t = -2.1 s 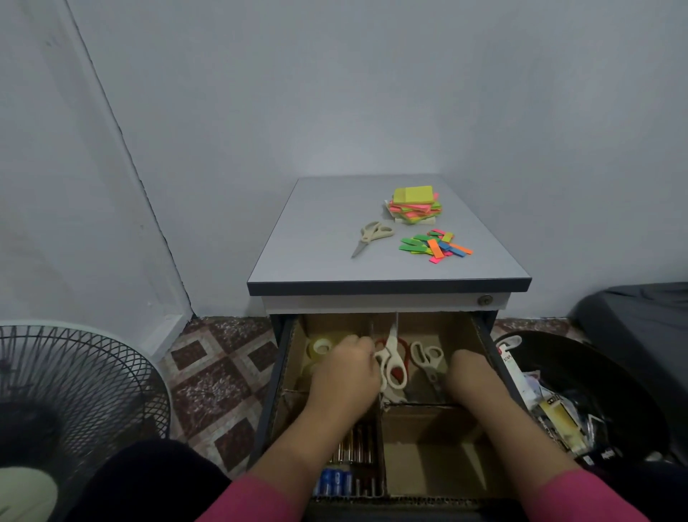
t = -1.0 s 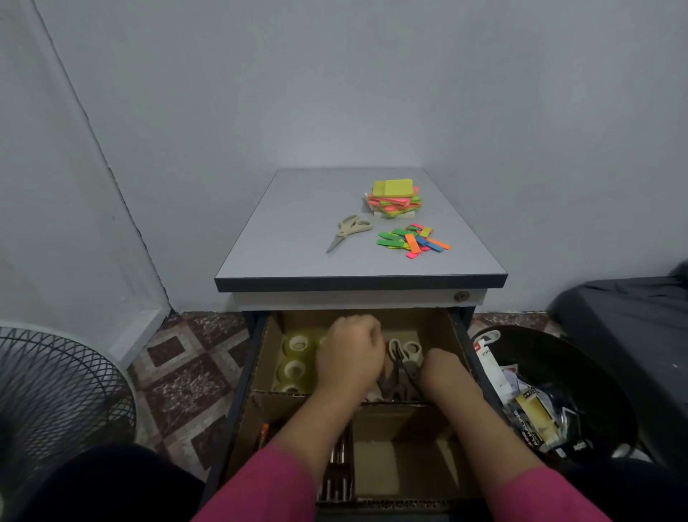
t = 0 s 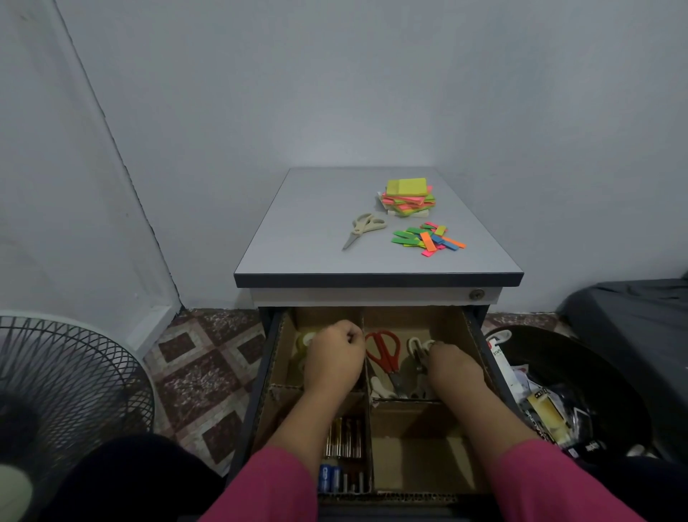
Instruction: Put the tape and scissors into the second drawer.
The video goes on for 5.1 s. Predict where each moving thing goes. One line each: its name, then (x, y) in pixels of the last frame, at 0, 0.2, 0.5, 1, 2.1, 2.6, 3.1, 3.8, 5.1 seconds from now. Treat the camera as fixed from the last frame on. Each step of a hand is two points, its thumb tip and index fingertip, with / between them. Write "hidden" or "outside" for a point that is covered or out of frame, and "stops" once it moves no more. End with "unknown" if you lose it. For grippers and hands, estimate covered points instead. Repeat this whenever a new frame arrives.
white-handled scissors: (420, 357) (420, 357) (423, 356) (419, 363) (419, 374) (428, 377) (428, 377) (428, 377) hidden
beige-handled scissors: (362, 227) (362, 227) (362, 227) (362, 227) (362, 227) (362, 227) (363, 224) (355, 244) (434, 372)
left hand: (358, 330)/(367, 335) (359, 331)/(366, 335) (358, 330)/(366, 334) (358, 330)/(366, 334) (357, 330)/(365, 332) (348, 296)/(351, 290) (352, 225)/(337, 226) (344, 273)/(341, 285) (417, 371)/(415, 377)
right hand: (441, 363)/(436, 356) (438, 364)/(434, 354) (439, 365)/(435, 356) (435, 366)/(430, 361) (426, 375)/(434, 356) (409, 300)/(408, 294) (388, 253)/(384, 253) (411, 274)/(408, 273) (452, 334)/(449, 334)

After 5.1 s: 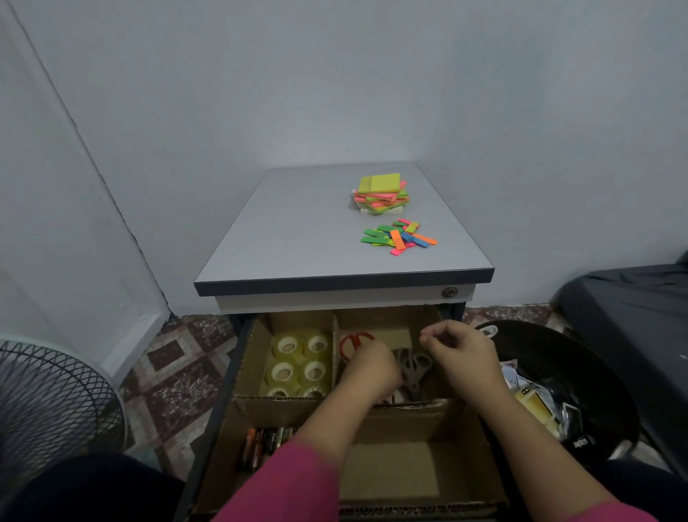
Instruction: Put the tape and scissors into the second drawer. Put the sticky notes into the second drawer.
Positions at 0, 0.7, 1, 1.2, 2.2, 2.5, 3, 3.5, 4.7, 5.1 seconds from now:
yellow sticky note pad: (380, 183) (380, 183) (380, 183) (380, 183) (378, 184) (362, 183) (319, 206) (310, 222) (285, 201) (267, 196)
white note pad: (381, 211) (381, 211) (381, 211) (381, 211) (379, 212) (364, 210) (323, 231) (308, 249) stops
white note pad: hidden hidden hidden hidden hidden hidden (347, 231) (337, 251) hidden hidden
left hand: (393, 373)/(391, 380) (336, 330)/(344, 327) (333, 326)/(341, 319) (328, 293)/(336, 285) (298, 219)/(305, 206) (297, 217)/(303, 206) (278, 199)/(289, 199) (281, 188)/(283, 212) (251, 201)/(265, 214) (245, 201)/(253, 203)
right hand: (423, 335)/(420, 335) (412, 371)/(409, 367) (403, 362)/(396, 361) (397, 360)/(392, 350) (375, 179)/(399, 182) (352, 183)/(379, 185) (314, 206)/(330, 194) (308, 230)/(308, 205) (325, 222)/(341, 226) (302, 214)/(314, 204)

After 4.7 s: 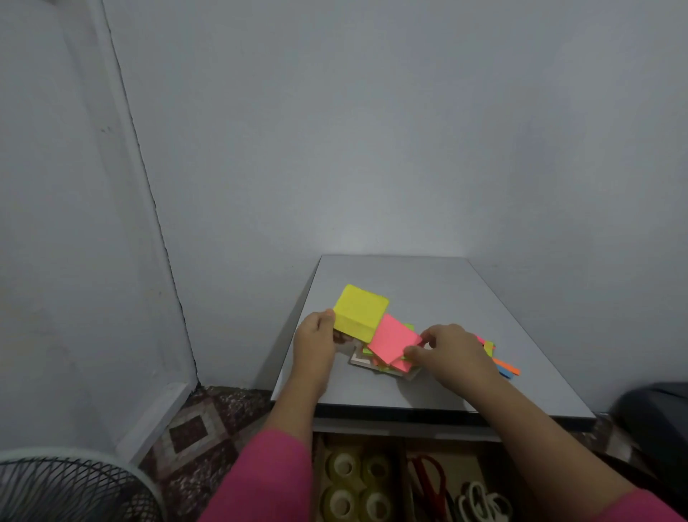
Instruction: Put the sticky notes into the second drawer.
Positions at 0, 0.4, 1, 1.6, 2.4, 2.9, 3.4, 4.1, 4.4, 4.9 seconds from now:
yellow sticky note pad: (360, 312) (342, 305) (347, 309) (349, 307) (410, 395) outside outside stops
pink sticky note pad: (393, 340) (384, 337) (399, 336) (401, 321) (501, 456) outside outside outside outside outside
left hand: (328, 310)/(340, 324) (321, 309)/(329, 312) (324, 309)/(331, 309) (342, 322)/(336, 309) (378, 393)/(384, 376) outside outside outside outside outside
right hand: (404, 343)/(417, 344) (383, 334)/(392, 320) (413, 336)/(422, 324) (420, 315)/(427, 341) (510, 440)/(483, 411) outside outside outside outside outside

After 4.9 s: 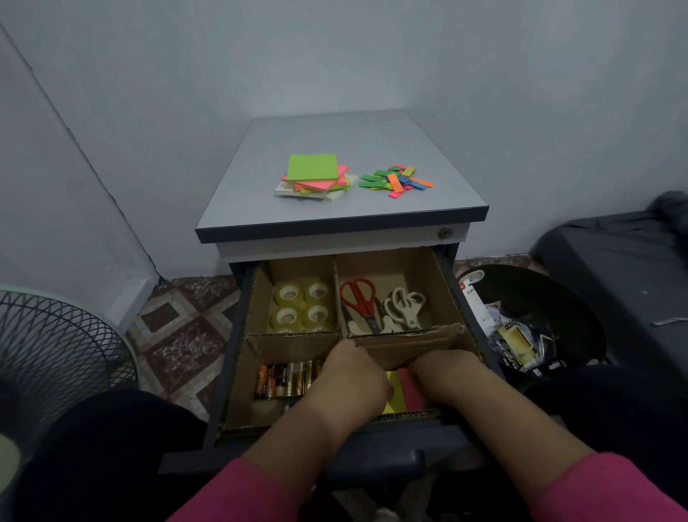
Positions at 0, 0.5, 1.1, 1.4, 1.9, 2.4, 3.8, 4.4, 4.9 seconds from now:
yellow sticky note pad: (393, 393) (394, 393) (377, 393) (377, 393) (377, 393) (377, 393) (377, 393) hidden hidden
pink sticky note pad: (413, 391) (413, 390) (431, 387) (431, 387) (431, 387) (431, 387) (431, 387) hidden hidden
green sticky note pad: (313, 167) (313, 167) (313, 167) (313, 167) (313, 166) (296, 161) (373, 335) (379, 385) (387, 390)
pink sticky note pad: (320, 183) (320, 183) (320, 183) (320, 183) (322, 181) (330, 166) (442, 336) (431, 383) (423, 386)
left hand: (375, 384)/(382, 384) (375, 382)/(380, 379) (389, 329)/(403, 325) (308, 207)/(316, 192) (292, 161)/(279, 190) (269, 172)/(274, 173) (345, 316)/(353, 314) (367, 369)/(365, 371) (383, 376)/(383, 371)
right hand: (424, 385)/(417, 379) (425, 386)/(419, 380) (403, 353)/(403, 351) (360, 216)/(358, 222) (324, 173)/(342, 196) (351, 174)/(348, 177) (442, 304)/(434, 295) (427, 356)/(408, 349) (438, 378)/(429, 371)

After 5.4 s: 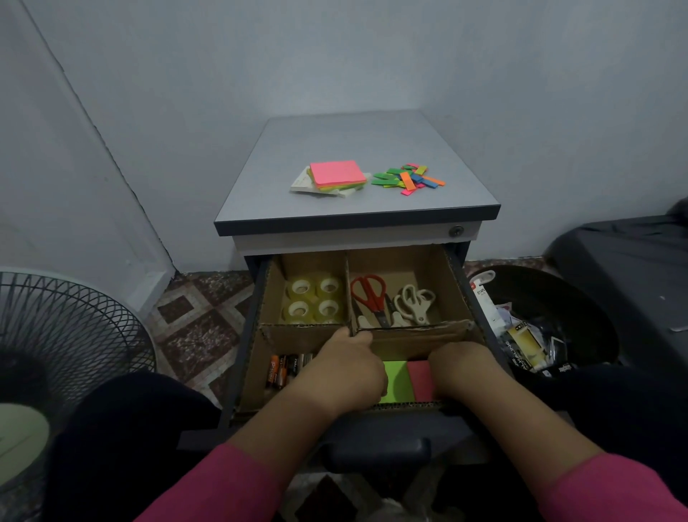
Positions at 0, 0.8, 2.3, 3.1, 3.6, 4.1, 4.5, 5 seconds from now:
pink sticky note pad: (338, 172) (338, 172) (333, 173) (307, 159) (293, 160) (304, 165) (308, 166) (365, 292)
yellow sticky note pad: (335, 186) (335, 186) (335, 186) (324, 181) (334, 176) (352, 175) (366, 160) (412, 271)
left hand: (378, 376)/(377, 378) (374, 377)/(375, 379) (330, 161)/(320, 159) (283, 144)/(284, 152) (262, 146)/(261, 147) (277, 150)/(278, 147) (293, 162)/(290, 133) (345, 277)/(340, 266)
right hand: (441, 371)/(437, 365) (440, 374)/(438, 369) (346, 167)/(361, 176) (341, 169)/(349, 180) (364, 167)/(359, 178) (348, 179)/(382, 153) (385, 153)/(376, 150) (430, 287)/(422, 244)

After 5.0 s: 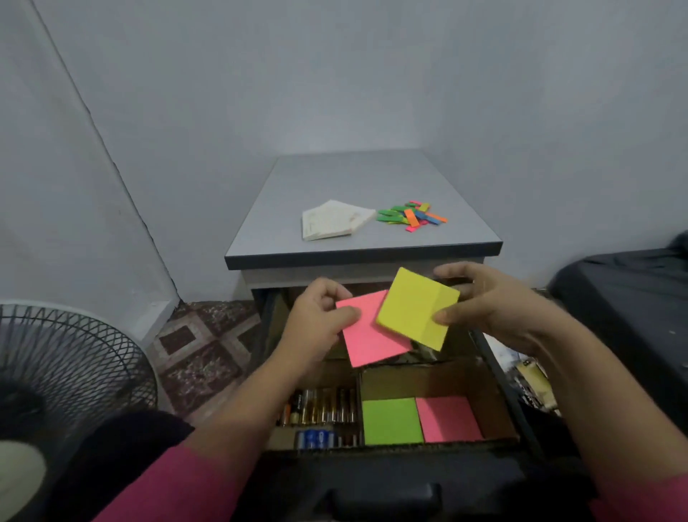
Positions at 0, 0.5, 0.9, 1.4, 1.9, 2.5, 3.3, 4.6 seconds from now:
pink sticky note pad: (372, 328) (396, 415) (396, 424) (405, 424) (405, 423) (405, 425) (391, 421) (391, 421)
yellow sticky note pad: (418, 308) (461, 415) (449, 419) (435, 421) (432, 422) (450, 429) (443, 416) (443, 416)
white note pad: (356, 215) (356, 215) (356, 215) (356, 215) (356, 215) (356, 215) (350, 213) (382, 219)
left hand: (353, 312)/(347, 302) (393, 385)/(399, 375) (374, 405)/(380, 409) (394, 418)/(406, 421) (394, 420)/(407, 417) (397, 412)/(401, 417) (312, 211)/(298, 228) (328, 220)/(299, 226)
right hand: (437, 324)/(428, 280) (444, 392)/(425, 388) (445, 388)/(428, 382) (441, 428)/(441, 421) (439, 432)/(439, 425) (425, 415)/(428, 417) (350, 214)/(363, 227) (395, 212)/(385, 213)

